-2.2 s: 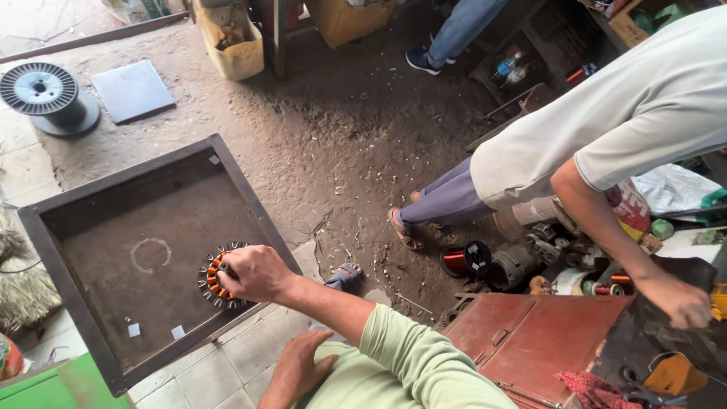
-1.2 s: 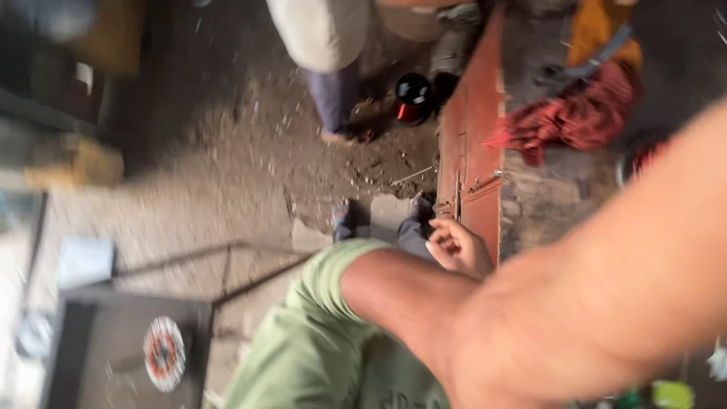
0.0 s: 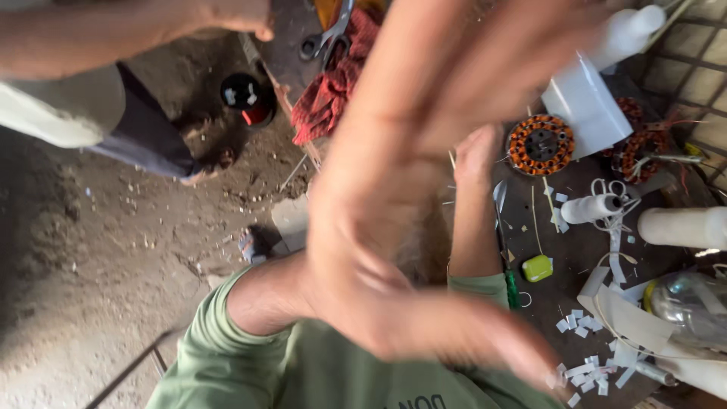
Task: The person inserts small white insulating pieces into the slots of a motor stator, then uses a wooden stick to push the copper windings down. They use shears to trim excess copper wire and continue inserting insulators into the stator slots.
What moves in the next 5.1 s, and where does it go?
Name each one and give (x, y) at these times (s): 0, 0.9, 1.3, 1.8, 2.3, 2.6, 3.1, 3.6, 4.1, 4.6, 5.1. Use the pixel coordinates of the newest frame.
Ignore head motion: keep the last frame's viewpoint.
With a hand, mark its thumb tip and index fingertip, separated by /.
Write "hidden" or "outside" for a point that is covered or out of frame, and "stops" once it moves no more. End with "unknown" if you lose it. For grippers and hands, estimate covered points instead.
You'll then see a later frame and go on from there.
large copper-wound stator with shaft: hidden (444, 173) (432, 171) (435, 180) (448, 175) (440, 181) (438, 178) (431, 182) (433, 170) (436, 180) (435, 192)
black ribbed plastic spool: hidden (436, 178) (429, 176) (432, 186) (448, 174) (444, 178) (448, 172) (446, 176) (450, 163) (460, 170) (465, 180)
left hand: (509, 263)/(484, 66) (412, 233)/(428, 191) (436, 221)/(440, 206) (399, 241)/(396, 151) (424, 241)/(437, 222) (447, 227)/(470, 210) (450, 226)/(467, 214) (453, 224)/(462, 212) (449, 221)/(459, 215) (456, 230)/(466, 218) (447, 230)/(458, 226)
right hand: (486, 111)/(476, 111) (493, 216)/(485, 229) (436, 235)/(440, 231) (466, 223)/(499, 186) (461, 240)/(476, 237) (461, 239)/(467, 233) (464, 237)/(468, 230) (453, 230)/(459, 227) (459, 236)/(458, 239) (459, 244)/(460, 247) (455, 239)/(458, 234)

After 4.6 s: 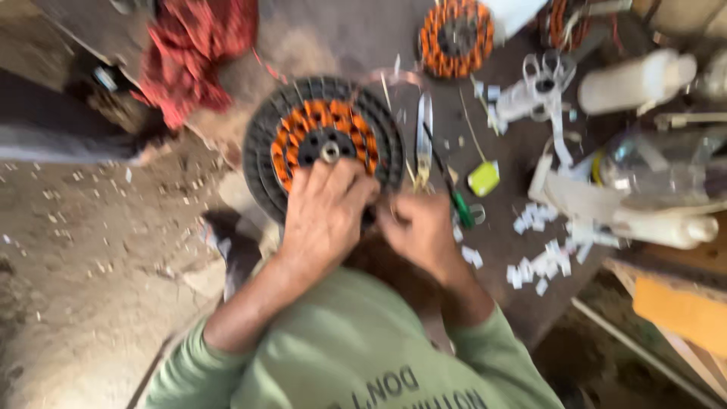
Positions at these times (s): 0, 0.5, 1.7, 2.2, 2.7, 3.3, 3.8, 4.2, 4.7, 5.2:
large copper-wound stator with shaft: (325, 150) (332, 162) (326, 153) (327, 155) (322, 150) (326, 164) (316, 130) (315, 125) (326, 141) (320, 146)
black ribbed plastic spool: (323, 155) (334, 168) (346, 150) (346, 150) (346, 150) (346, 150) (346, 150) (346, 150) (346, 150) (337, 138)
left hand: (371, 201)/(377, 184) (364, 202)/(374, 193) (355, 229)/(379, 205) (359, 210)/(373, 187) (358, 208)/(373, 187) (362, 213)/(372, 188) (353, 210)/(364, 177) (351, 203)/(366, 178) (369, 215)/(368, 192) (350, 209)/(336, 185)
right hand: (391, 199)/(394, 203) (379, 203)/(381, 197) (382, 219)/(382, 213) (380, 214)/(380, 205) (392, 216)/(388, 211) (383, 211)/(383, 207) (382, 186)/(387, 185) (419, 173)/(419, 166) (483, 144)/(485, 139) (479, 140)/(482, 127)

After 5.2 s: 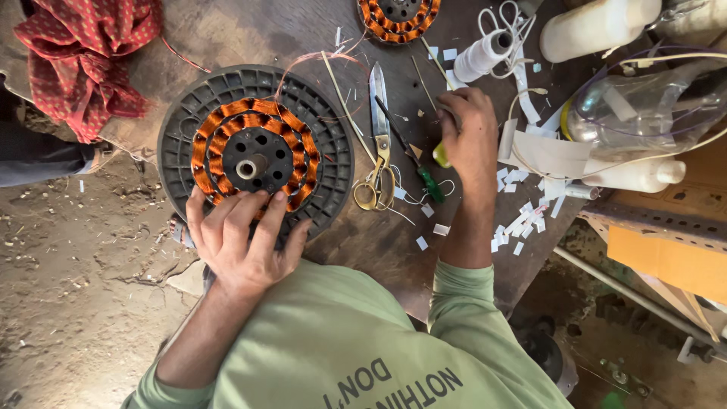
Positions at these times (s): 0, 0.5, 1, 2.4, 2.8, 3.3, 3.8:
large copper-wound stator with shaft: (254, 157) (234, 148) (233, 127) (234, 135) stops
black ribbed plastic spool: (256, 157) (229, 152) (233, 136) (235, 142) stops
brass-handled shears: (381, 139) (381, 139) (381, 139) (381, 139) (386, 146) (402, 240) (379, 231)
thin cream insulating sleeve: (423, 82) (423, 82) (423, 82) (376, 164) (356, 136) (362, 126) (391, 155)
left hand: (306, 216)/(283, 196) (265, 213)/(251, 191) (263, 197)/(247, 168) (339, 208)/(343, 203) (327, 191)/(331, 185) (333, 185)/(341, 185) (345, 204)/(349, 209)
right hand: (440, 113)/(442, 98) (374, 104)/(370, 91) (381, 187)/(385, 179) (374, 202)/(363, 193) (385, 186)/(395, 166) (423, 265)/(416, 255) (396, 261)/(393, 252)

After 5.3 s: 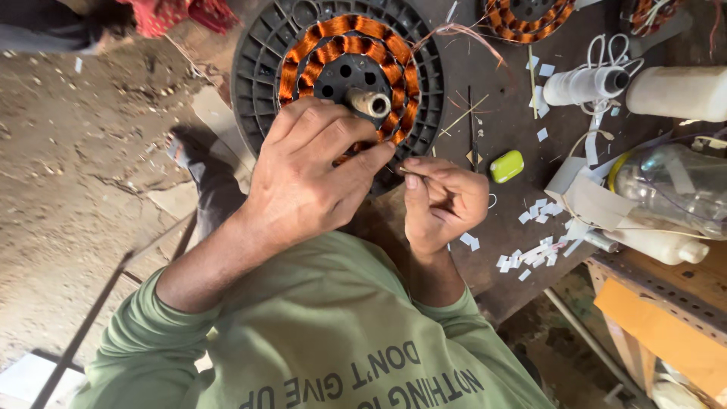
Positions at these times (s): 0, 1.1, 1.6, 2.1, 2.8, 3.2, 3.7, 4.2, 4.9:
large copper-wound stator with shaft: (349, 86) (347, 69) (348, 69) (348, 69) (352, 74) (345, 73) (341, 68) (345, 74) (338, 75)
short piece of cream sleeve: (409, 172) (411, 167) (408, 160) (402, 143) (394, 138) (393, 128) (388, 132) hidden hidden
left hand: (370, 169)/(389, 144) (357, 160)/(372, 132) (358, 158)/(372, 128) (359, 145)/(368, 118) (363, 144)/(374, 124) (368, 143)/(377, 124) (371, 139)/(375, 123) (369, 134)/(377, 113) (359, 138)/(386, 122)
right hand: (412, 174)/(442, 171) (411, 169)/(452, 162) (406, 162)/(445, 157) (403, 152)/(442, 142) (400, 136)/(417, 125) (403, 134)/(450, 121) (393, 133)/(430, 115) (411, 126)/(448, 101) (424, 120)/(470, 84)

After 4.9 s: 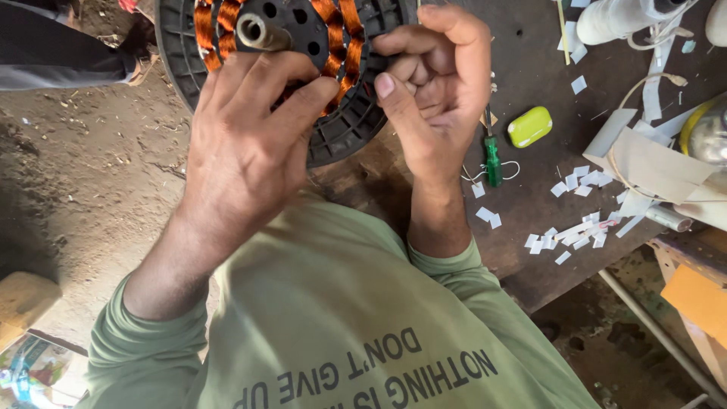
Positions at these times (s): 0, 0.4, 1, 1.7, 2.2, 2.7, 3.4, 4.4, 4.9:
large copper-wound stator with shaft: (278, 34) (262, 31) (283, 65) (278, 70) (285, 62) (285, 63) (286, 63) stops
black ribbed plastic spool: (284, 48) (273, 45) (293, 39) (287, 39) (297, 40) stops
left hand: (299, 105)/(325, 83) (312, 135)/(299, 90) (253, 62)/outside (323, 151)/(327, 136) (320, 149)/(337, 139) (326, 152)/(338, 142) (334, 160)/(341, 143) (335, 233)/(350, 231) (298, 357)/(312, 356)
right hand: (383, 76)/(431, 23) (394, 67)/(422, 40) (344, 216)/(360, 170) (358, 158)/(365, 160) (372, 143)/(383, 108) (465, 80)/(473, 61) (362, 162)/(366, 158) (452, 220)/(457, 219) (567, 216)/(560, 212)

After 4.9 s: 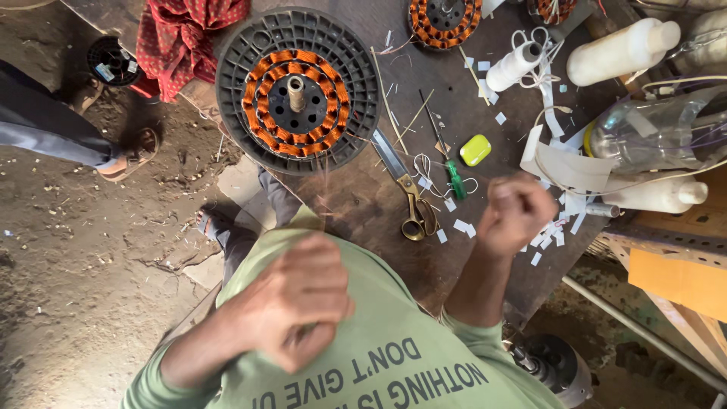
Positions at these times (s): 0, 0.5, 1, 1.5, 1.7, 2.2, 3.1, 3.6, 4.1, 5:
brass-handled shears: (406, 184) (406, 184) (406, 184) (396, 172) (416, 167) (395, 238) (384, 224) (416, 217) (418, 217) (409, 215)
bunch of copper wire ends: (384, 216) (384, 218) (384, 220) (355, 256) (353, 258) (359, 258) (355, 250) hidden hidden hidden
left hand: (320, 321)/(332, 313) (239, 201)/(239, 178) (344, 209)/(356, 180) (352, 280)/(364, 258) (352, 283)/(363, 263) (359, 283)/(368, 264) (359, 286)/(367, 259) unknown
right hand: (507, 187)/(502, 187) (326, 175)/(319, 149) (432, 239)/(421, 238) (383, 173)/(387, 139) (410, 171)/(407, 153) (375, 249)/(369, 239) (368, 235)/(367, 223) (380, 221)/(384, 214) (382, 216)/(382, 204) (351, 140)/(340, 131)

